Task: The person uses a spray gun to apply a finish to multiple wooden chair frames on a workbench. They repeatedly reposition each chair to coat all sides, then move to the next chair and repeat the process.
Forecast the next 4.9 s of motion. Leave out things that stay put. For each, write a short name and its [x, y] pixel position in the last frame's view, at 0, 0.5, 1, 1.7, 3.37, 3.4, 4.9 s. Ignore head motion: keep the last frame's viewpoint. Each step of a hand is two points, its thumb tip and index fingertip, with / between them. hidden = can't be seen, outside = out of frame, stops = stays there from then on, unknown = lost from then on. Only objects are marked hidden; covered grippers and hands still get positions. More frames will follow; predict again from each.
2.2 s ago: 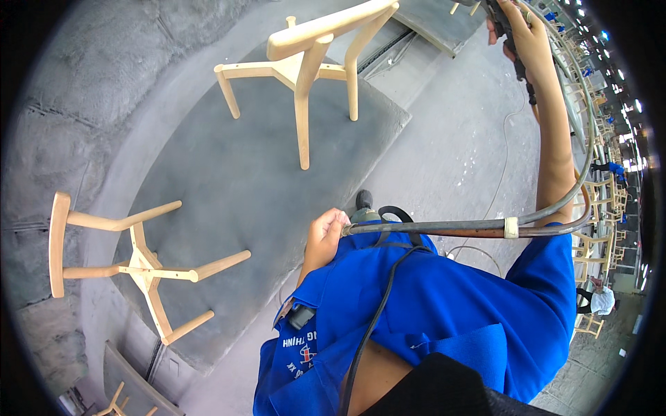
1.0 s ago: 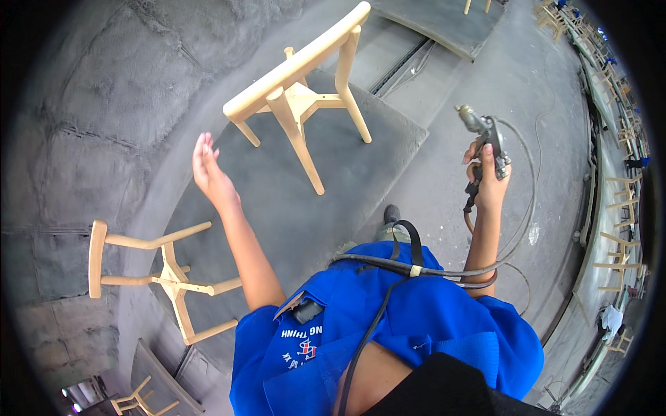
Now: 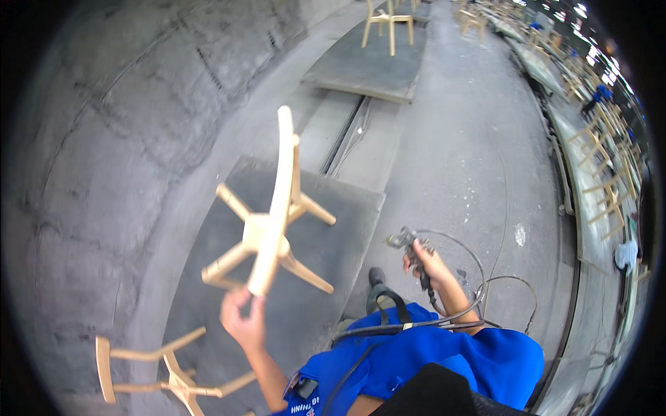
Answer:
metal spray gun: [410, 244] [406, 195] [382, 180] [354, 184] [311, 177] [310, 173] [361, 244]
wooden chair frame: [262, 234] [292, 246] [269, 231] stops
grey and brown spray hoses: [407, 326] [399, 295] [395, 284] [392, 276] [380, 172] [379, 170] [421, 241]
left hand: [262, 294]/[249, 289] [365, 214]/[350, 213] [312, 266]/[306, 261] [345, 323]/[342, 325] [368, 234]/[360, 242] [368, 233]/[360, 241] [373, 308]/[361, 305]
right hand: [416, 237]/[406, 252] [411, 199]/[399, 207] [383, 193]/[382, 187] [356, 176]/[350, 189] [311, 171]/[313, 180] [311, 166]/[311, 177] [362, 244]/[363, 253]

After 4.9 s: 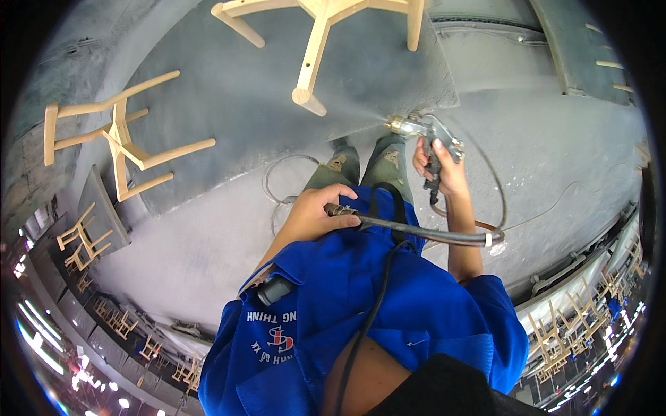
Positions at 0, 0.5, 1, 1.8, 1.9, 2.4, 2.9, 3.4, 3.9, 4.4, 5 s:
metal spray gun: [432, 133] [382, 124] [337, 68] [404, 156] [409, 157] [446, 158] [506, 130] [465, 136] [447, 144] [419, 151] [383, 169]
wooden chair frame: [328, 5] [328, 5] [328, 5] [323, 16] [322, 17] [309, 36] [298, 6] stops
grey and brown spray hoses: [487, 239] [439, 199] [393, 139] [403, 245] [404, 245] [433, 251] [478, 233] [435, 222] [392, 265] [393, 271] [396, 267]
left hand: [358, 224]/[350, 198] [331, 210]/[325, 198] [311, 200]/[308, 193] [322, 83]/[316, 85] [325, 101]/[318, 101] [383, 81]/[374, 84] [362, 135]/[357, 135] [341, 208]/[338, 196] [303, 224]/[290, 230] stops
right hand: [434, 137]/[420, 143] [391, 111]/[377, 122] [362, 59]/[328, 66] [422, 152]/[396, 151] [425, 154]/[399, 154] [468, 165]/[445, 151] [532, 145]/[500, 111] [480, 139]/[460, 135] [475, 161]/[454, 130] [448, 158]/[419, 130] [413, 169]/[368, 153]

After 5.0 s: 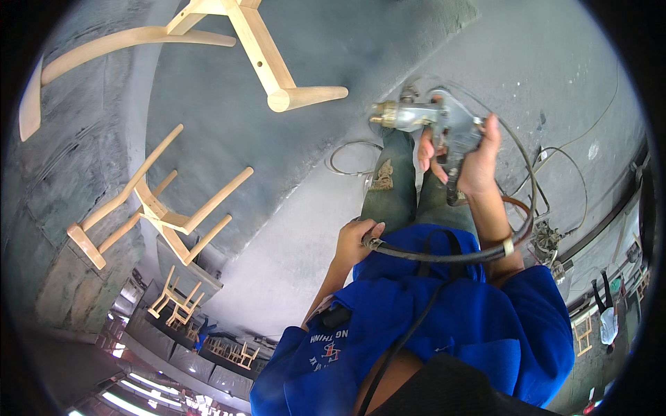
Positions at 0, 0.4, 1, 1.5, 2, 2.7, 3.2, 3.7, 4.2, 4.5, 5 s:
metal spray gun: [451, 123] [418, 107] [326, 32] outside [388, 8] hidden outside [200, 121] [108, 158] [49, 295] hidden
grey and brown spray hoses: [508, 248] [491, 210] [429, 111] [435, 111] [453, 127] [539, 194] [512, 176] [313, 212] [238, 279] [207, 352] [146, 406]
left hand: [382, 225]/[372, 233] [367, 222]/[363, 229] [352, 210]/[352, 217] [345, 207]/[345, 203] [340, 193]/[339, 197] [325, 207]/[328, 218] [323, 240]/[328, 246] [273, 259]/[280, 261] [240, 240]/[252, 242] [226, 223]/[238, 223] [202, 244]/[208, 239]
right hand: [491, 106]/[420, 108] [431, 88]/[412, 105] [346, 18]/[317, 34] outside [414, 3]/[383, 6] unknown

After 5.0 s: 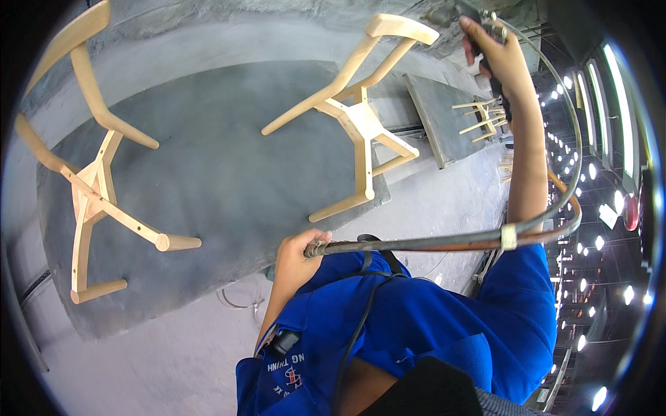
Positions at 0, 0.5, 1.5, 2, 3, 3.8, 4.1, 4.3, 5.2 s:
metal spray gun: [484, 29] [519, 63] [443, 129] [380, 197] [432, 212] [405, 237] [377, 232] [328, 242] [334, 152]
grey and brown spray hoses: [508, 236] [510, 209] [477, 245] [439, 251] [468, 254] [422, 320] [397, 338] [376, 321] [354, 300]
left hand: [329, 238]/[323, 240] [346, 248]/[343, 237] [348, 259]/[345, 258] [338, 275]/[341, 267] [415, 268]/[413, 259] [320, 301]/[315, 291] [277, 304]/[275, 293] [254, 312]/[252, 301] [237, 300]/[234, 289]
right hand: [463, 27]/[464, 36] [509, 53]/[509, 60] [433, 131]/[435, 119] [379, 202]/[379, 188] [435, 210]/[426, 216] [399, 239]/[397, 242] [373, 240]/[379, 233] [327, 248]/[333, 242] [327, 163]/[336, 156]

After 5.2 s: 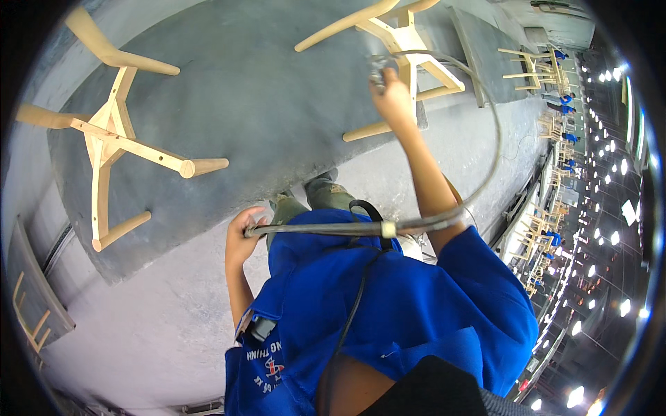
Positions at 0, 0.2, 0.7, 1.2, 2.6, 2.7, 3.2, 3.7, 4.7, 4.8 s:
metal spray gun: [379, 71] [322, 83] [388, 182] hidden hidden hidden [494, 187] [537, 157] [543, 142] [543, 142]
grey and brown spray hoses: [388, 229] [360, 205] [418, 229] [410, 230] [467, 194] [469, 191] [505, 174] [535, 170] [540, 140] [540, 139]
left hand: [266, 223]/[264, 211] [254, 242]/[254, 228] [314, 210]/[321, 196] [361, 206]/[355, 204] [472, 154]/[468, 153] [473, 153]/[468, 151] [515, 151]/[511, 144] [533, 140]/[528, 134] [541, 100]/[538, 98] [543, 96]/[539, 95]
right hand: [371, 82]/[381, 76] [316, 88]/[326, 86] [393, 170]/[380, 179] unknown

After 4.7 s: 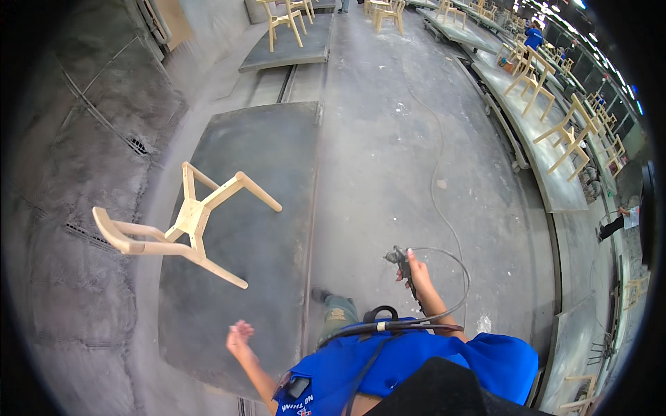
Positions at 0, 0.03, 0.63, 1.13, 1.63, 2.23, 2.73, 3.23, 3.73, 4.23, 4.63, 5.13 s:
metal spray gun: [402, 262] [403, 258] [346, 208] [279, 137] [250, 145] [275, 117] [338, 150] [277, 172] [298, 227] [238, 230] [249, 208] [248, 239]
wooden chair frame: [190, 216] [190, 216] [191, 214] [201, 221] [207, 226] [200, 243] [198, 242] [210, 210] [201, 241] [200, 258] [199, 254] [201, 247]
grey and brown spray hoses: [381, 326] [380, 320] [344, 264] [297, 199] [298, 182] [308, 168] [362, 216] [320, 224] [338, 234] [301, 229] [310, 222] [314, 279]
left hand: [236, 327]/[239, 320] [221, 321]/[226, 313] [146, 243]/[145, 247] [164, 274]/[165, 276] [149, 287]/[153, 293] [127, 284]/[133, 295] [126, 279]/[131, 290] [123, 267]/[107, 272] [103, 259]/[94, 264] [87, 264]/[92, 270] [84, 264]/[92, 271] [101, 267]/[87, 276]
right hand: [413, 251]/[400, 267] [413, 245]/[400, 261] [350, 209]/[349, 200] [281, 126]/[278, 139] [249, 135]/[250, 147] [278, 104]/[272, 123] [336, 143]/[336, 152] [284, 171]/[276, 168] [313, 233]/[294, 229] [264, 232]/[233, 232] [267, 215]/[242, 205] [247, 222]/[246, 243]

